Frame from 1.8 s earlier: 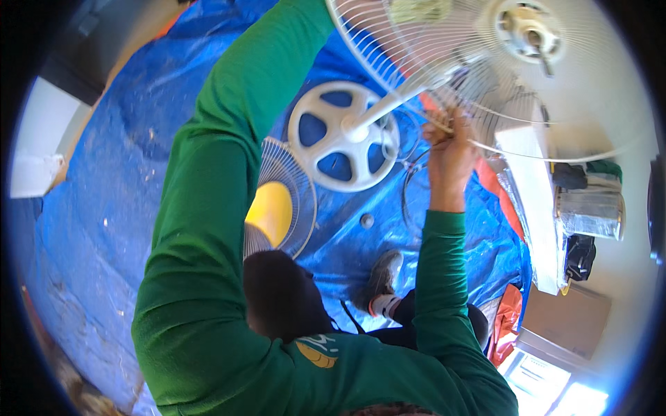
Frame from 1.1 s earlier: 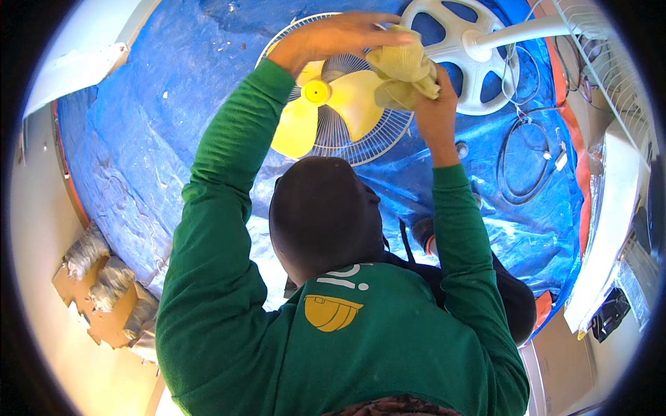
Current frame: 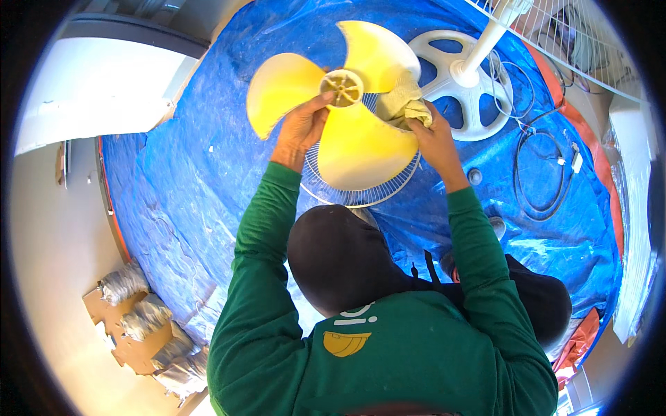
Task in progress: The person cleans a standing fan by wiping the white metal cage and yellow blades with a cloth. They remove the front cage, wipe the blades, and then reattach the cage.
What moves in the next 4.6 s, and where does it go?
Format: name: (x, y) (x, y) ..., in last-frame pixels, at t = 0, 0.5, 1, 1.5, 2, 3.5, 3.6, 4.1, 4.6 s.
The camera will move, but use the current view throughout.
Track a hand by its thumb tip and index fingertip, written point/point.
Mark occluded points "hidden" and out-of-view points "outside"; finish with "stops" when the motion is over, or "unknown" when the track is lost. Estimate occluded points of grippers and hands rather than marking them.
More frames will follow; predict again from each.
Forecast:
yellow three-blade fan propeller: (341, 88) (357, 104) (364, 111) (346, 122) (370, 133) (335, 118) (350, 137) (363, 137) (367, 134)
yellow-green cloth: (404, 104) (386, 108) (398, 130) (389, 139) stops
left hand: (326, 94)/(327, 73) (363, 101)/(365, 84) (356, 95)/(362, 89) (349, 99)/(336, 97) (372, 108)/(363, 106) (309, 121)/(301, 123) (324, 126)/(300, 113) (376, 152)/(360, 108) (380, 147)/(362, 119)
right hand: (409, 119)/(412, 102) (393, 126)/(401, 97) (379, 130)/(376, 123) (395, 125)/(396, 111) (386, 130)/(383, 129) (396, 117)/(392, 126) (401, 116)/(399, 127) (418, 110)/(414, 124) (374, 134)/(372, 123)

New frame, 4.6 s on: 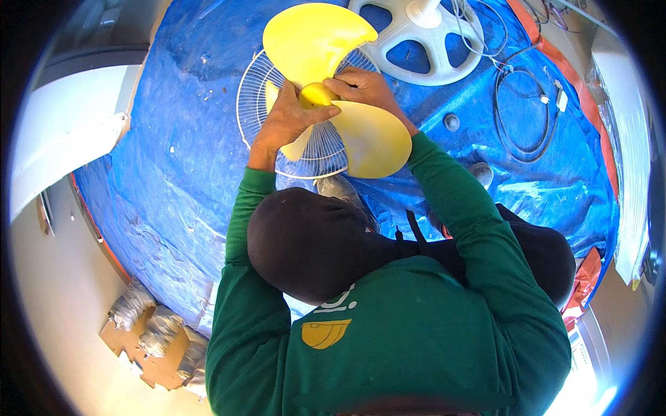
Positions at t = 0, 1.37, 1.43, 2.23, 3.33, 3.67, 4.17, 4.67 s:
yellow three-blade fan propeller: (317, 98) (255, 103) (253, 100) (280, 103) (240, 125) (302, 90) (287, 96) (255, 107)
yellow-green cloth: (324, 107) (324, 107) (324, 107) (324, 107) (326, 117) (314, 86) (338, 59) (396, 73)
left hand: (335, 109)/(312, 81) (274, 98)/(260, 92) (266, 90)/(257, 88) (270, 89)/(275, 94) (248, 115)/(226, 129) (303, 78)/(281, 100) (286, 78)/(268, 100) (244, 91)/(250, 105)
right hand: (327, 96)/(323, 84) (383, 106)/(384, 101) (378, 106)/(377, 98) (315, 85)/(312, 98) (357, 112)/(354, 98) (323, 84)/(323, 69) (359, 42)/(358, 38) (396, 37)/(396, 42)

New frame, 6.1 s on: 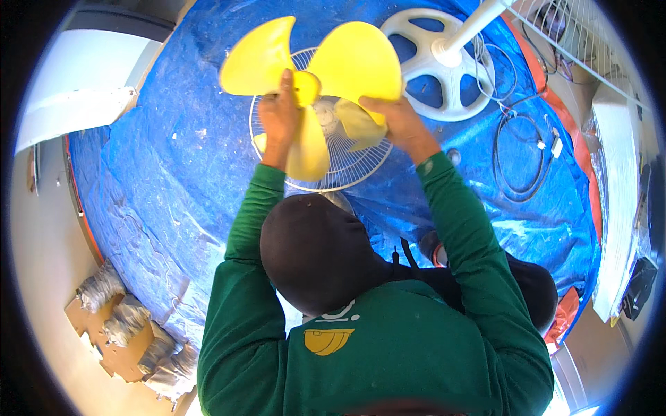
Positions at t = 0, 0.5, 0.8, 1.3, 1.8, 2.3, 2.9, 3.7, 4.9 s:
yellow three-blade fan propeller: (303, 88) (299, 107) (338, 124) (333, 132) (344, 128) (335, 91) (305, 112) (358, 119) (341, 147)
yellow-green cloth: (360, 123) (403, 55) (312, 104) (412, 77) (445, 104) (404, 96) (392, 76) (382, 77) (397, 109)
left hand: (287, 73)/(291, 87) (306, 103)/(289, 97) (343, 117)/(349, 103) (348, 130)/(340, 119) (355, 128)/(349, 115) (354, 111)/(332, 56) (302, 115)/(299, 100) (368, 137)/(369, 127) (345, 143)/(353, 124)
right hand: (375, 97)/(371, 93) (401, 73)/(404, 59) (338, 108)/(332, 87) (400, 82)/(408, 67) (454, 73)/(435, 77) (392, 63)/(391, 68) (398, 51)/(388, 44) (391, 27)/(380, 59) (399, 71)/(383, 73)

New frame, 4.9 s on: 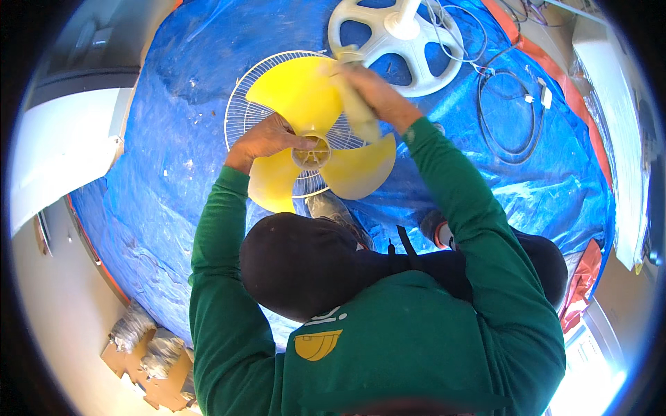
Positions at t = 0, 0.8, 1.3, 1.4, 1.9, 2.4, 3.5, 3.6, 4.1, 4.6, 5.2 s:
yellow three-blade fan propeller: (311, 151) (323, 160) (289, 130) (300, 131) (263, 91) (299, 89) (337, 135) (323, 148) (322, 154) (332, 137) (308, 118)
yellow-green cloth: (356, 99) (340, 57) (369, 65) (351, 71) (409, 59) (373, 82) (328, 38) (302, 48) (283, 51) (371, 63) (278, 66)
left hand: (313, 146)/(319, 124) (336, 138)/(339, 123) (275, 104)/(277, 88) (289, 97)/(289, 83) (228, 76)/(225, 65) (288, 123)/(271, 109) (330, 118)/(332, 105) (327, 115)/(329, 101) (332, 121)/(331, 102) (317, 110)/(319, 100) (246, 88)/(270, 74)
right hand: (348, 60)/(337, 65) (340, 68)/(352, 68) (368, 49)/(357, 55) (340, 71)/(335, 61) (405, 51)/(386, 46) (361, 41)/(352, 33) (311, 49)/(321, 42) (278, 81)/(281, 66) (264, 99)/(262, 81) (378, 24)/(387, 31) (307, 92)/(300, 77)

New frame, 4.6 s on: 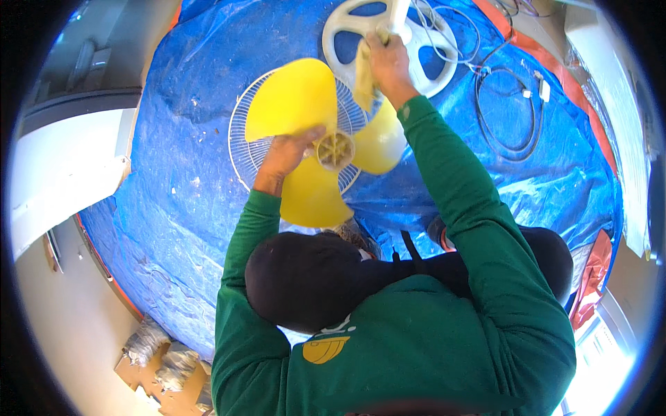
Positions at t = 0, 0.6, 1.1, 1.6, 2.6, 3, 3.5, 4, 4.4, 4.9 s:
yellow three-blade fan propeller: (333, 150) (308, 132) (284, 124) (269, 116) (412, 88) (427, 86) (427, 90) (355, 78) (260, 127) (276, 119)
yellow-green cloth: (365, 73) (273, 84) (301, 119) (335, 125) (369, 161) stops
left hand: (317, 124)/(317, 114) (245, 106)/(268, 92) (220, 114)/(241, 101) (207, 122)/(224, 106) (309, 119)/(318, 121) (312, 135)/(323, 137) (309, 131)/(321, 134) (289, 111)/(318, 116) (239, 145)/(258, 117) (264, 129)/(266, 108)
right hand: (370, 33)/(379, 39) (305, 107)/(297, 93) (323, 131)/(319, 116) (338, 122)/(344, 111) (424, 88)/(419, 94) (439, 92)/(429, 94) (437, 94)/(428, 93) (373, 109)/(375, 96) (287, 141)/(275, 130) (323, 109)/(317, 94)

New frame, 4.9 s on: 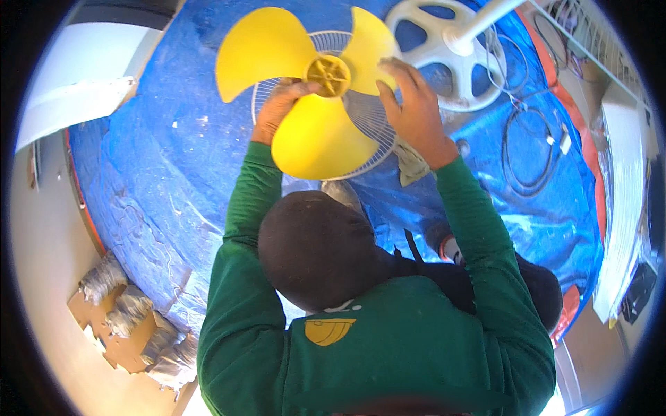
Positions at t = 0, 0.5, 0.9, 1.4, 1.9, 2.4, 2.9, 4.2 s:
yellow three-blade fan propeller: (328, 77) (297, 80) (329, 100) (338, 121) (349, 122) (344, 103) (353, 101) (329, 85)
yellow-green cloth: (410, 163) (411, 156) (413, 69) (433, 76) (421, 68) (440, 69) (471, 48) (367, 90)
left hand: (314, 81)/(319, 63) (296, 84)/(298, 68) (329, 105)/(327, 86) (335, 127)/(335, 109) (350, 126)/(351, 108) (346, 107)/(348, 92) (333, 77)/(350, 76) (309, 66)/(332, 65)
right hand: (385, 84)/(384, 67) (408, 150)/(416, 139) (403, 75)/(411, 50) (410, 70)/(411, 89) (395, 71)/(409, 77) (415, 64)/(423, 71) (428, 53)/(437, 37) (364, 88)/(374, 77)

